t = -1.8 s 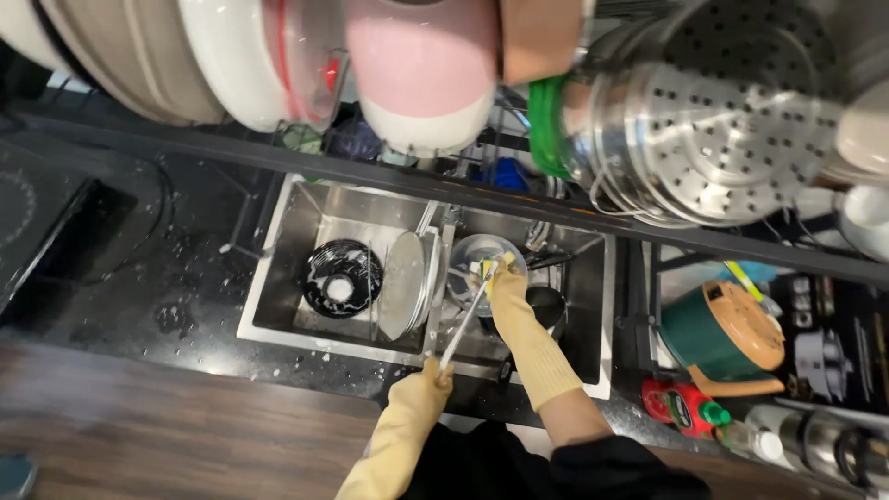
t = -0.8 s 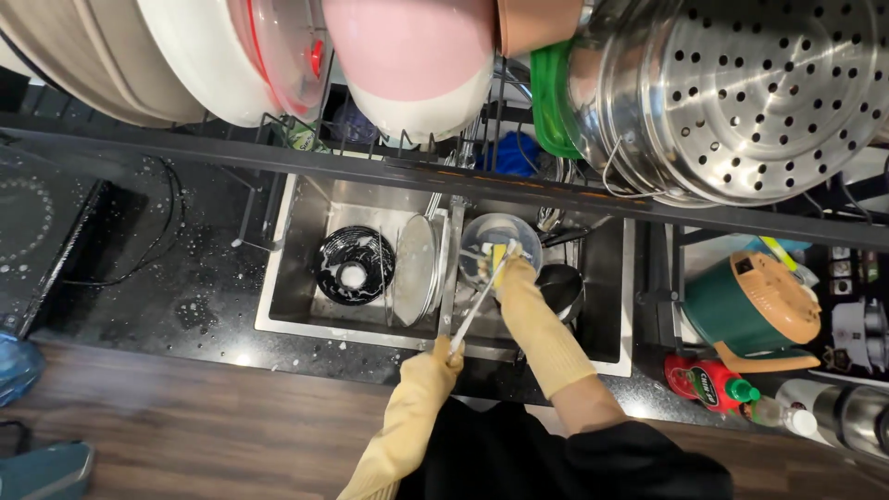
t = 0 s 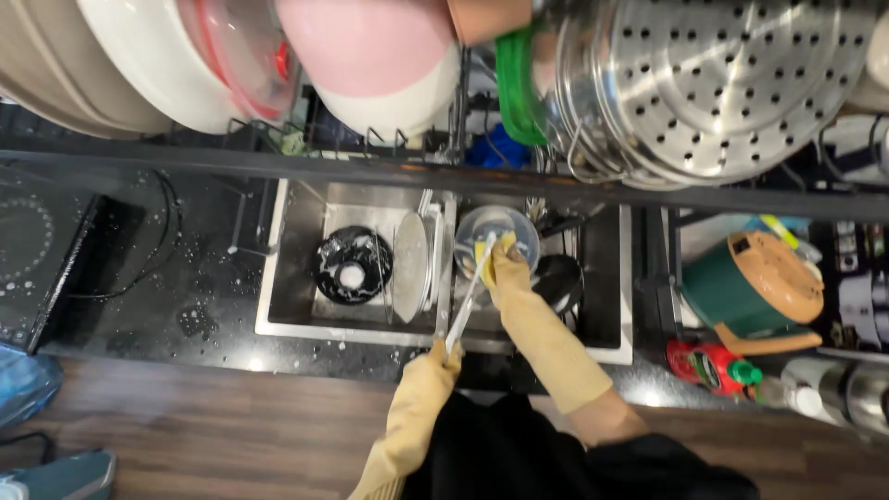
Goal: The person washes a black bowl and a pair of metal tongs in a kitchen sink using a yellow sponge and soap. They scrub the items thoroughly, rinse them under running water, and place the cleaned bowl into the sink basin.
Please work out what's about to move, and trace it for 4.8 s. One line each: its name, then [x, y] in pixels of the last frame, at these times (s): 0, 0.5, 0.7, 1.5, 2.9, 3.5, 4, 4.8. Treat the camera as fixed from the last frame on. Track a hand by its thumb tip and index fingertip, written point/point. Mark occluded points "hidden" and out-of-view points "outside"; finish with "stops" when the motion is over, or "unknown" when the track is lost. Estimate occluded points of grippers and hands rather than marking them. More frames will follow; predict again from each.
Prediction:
metal tongs: [468, 297] [468, 303] [470, 301] [476, 293] [464, 286] [485, 281] stops
yellow and green sponge: [490, 251] [495, 242] [494, 249] [503, 236] [462, 293] [477, 284] [484, 277] [490, 281]
left hand: [455, 349]/[450, 355] [454, 357]/[450, 363] [455, 347]/[445, 360] [458, 355]/[450, 358] [460, 323]/[442, 310] [469, 326]/[458, 332] [467, 329]/[456, 330] [465, 332]/[457, 319]
right hand: [495, 244]/[496, 250] [497, 244]/[497, 245] [494, 249]/[486, 253] [511, 236]/[505, 240] [454, 280]/[459, 289] [475, 282]/[474, 290] [489, 277]/[485, 286] [485, 272]/[486, 280]

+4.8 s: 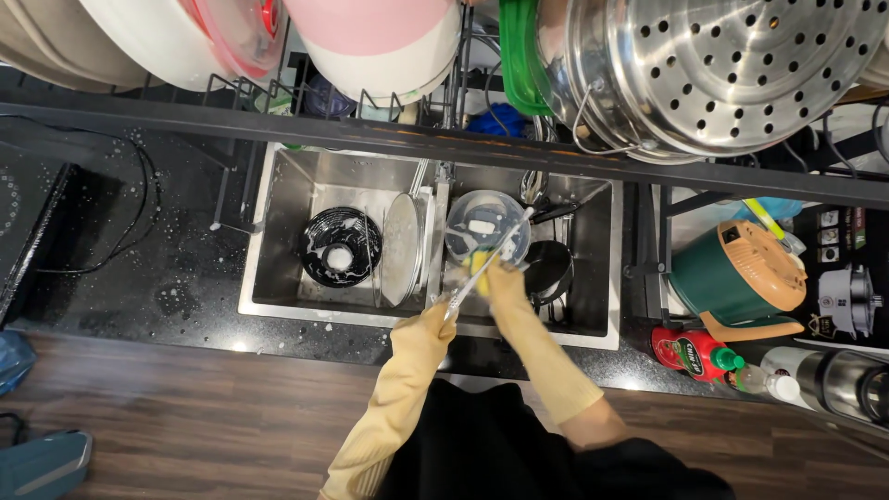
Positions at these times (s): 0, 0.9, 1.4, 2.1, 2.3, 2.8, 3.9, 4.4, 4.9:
metal tongs: [483, 268] [463, 281] [470, 279] [475, 246] [430, 223] [373, 234] hidden [360, 248] [360, 248]
yellow and green sponge: [482, 268] [471, 274] [488, 269] [492, 268] [476, 271] [437, 274] [519, 282] [522, 237] [506, 217]
left hand: [455, 318]/[447, 304] [457, 305]/[463, 316] [475, 301]/[458, 304] [452, 288]/[451, 296] [444, 249]/[442, 246] [410, 285]/[414, 265] [370, 220]/[362, 206] [444, 185]/[446, 173] [487, 197]/[481, 192]
right hand: [478, 259]/[478, 266] [464, 264]/[462, 271] [477, 259]/[479, 268] [486, 271]/[487, 272] [461, 278]/[480, 263] [434, 267]/[432, 264] [497, 299]/[507, 279] [506, 250]/[507, 231] [502, 232]/[519, 234]

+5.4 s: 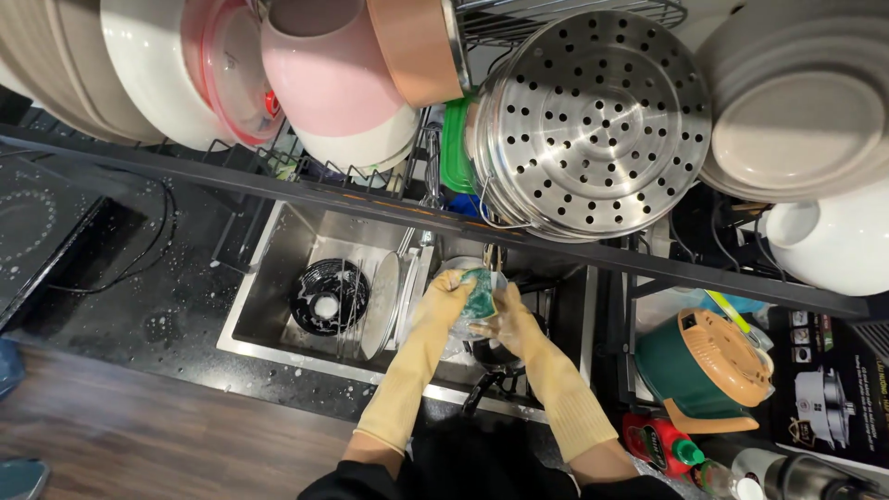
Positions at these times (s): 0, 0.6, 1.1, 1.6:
yellow and green sponge: [478, 294] [484, 288] [489, 286] [536, 326]
left hand: [478, 285]/[471, 283] [462, 286]/[456, 278] [423, 253]/[416, 248] [422, 229]/[419, 224]
right hand: [498, 286]/[482, 290] [490, 277]/[483, 285] [495, 264]/[487, 273] [548, 310]/[534, 311]

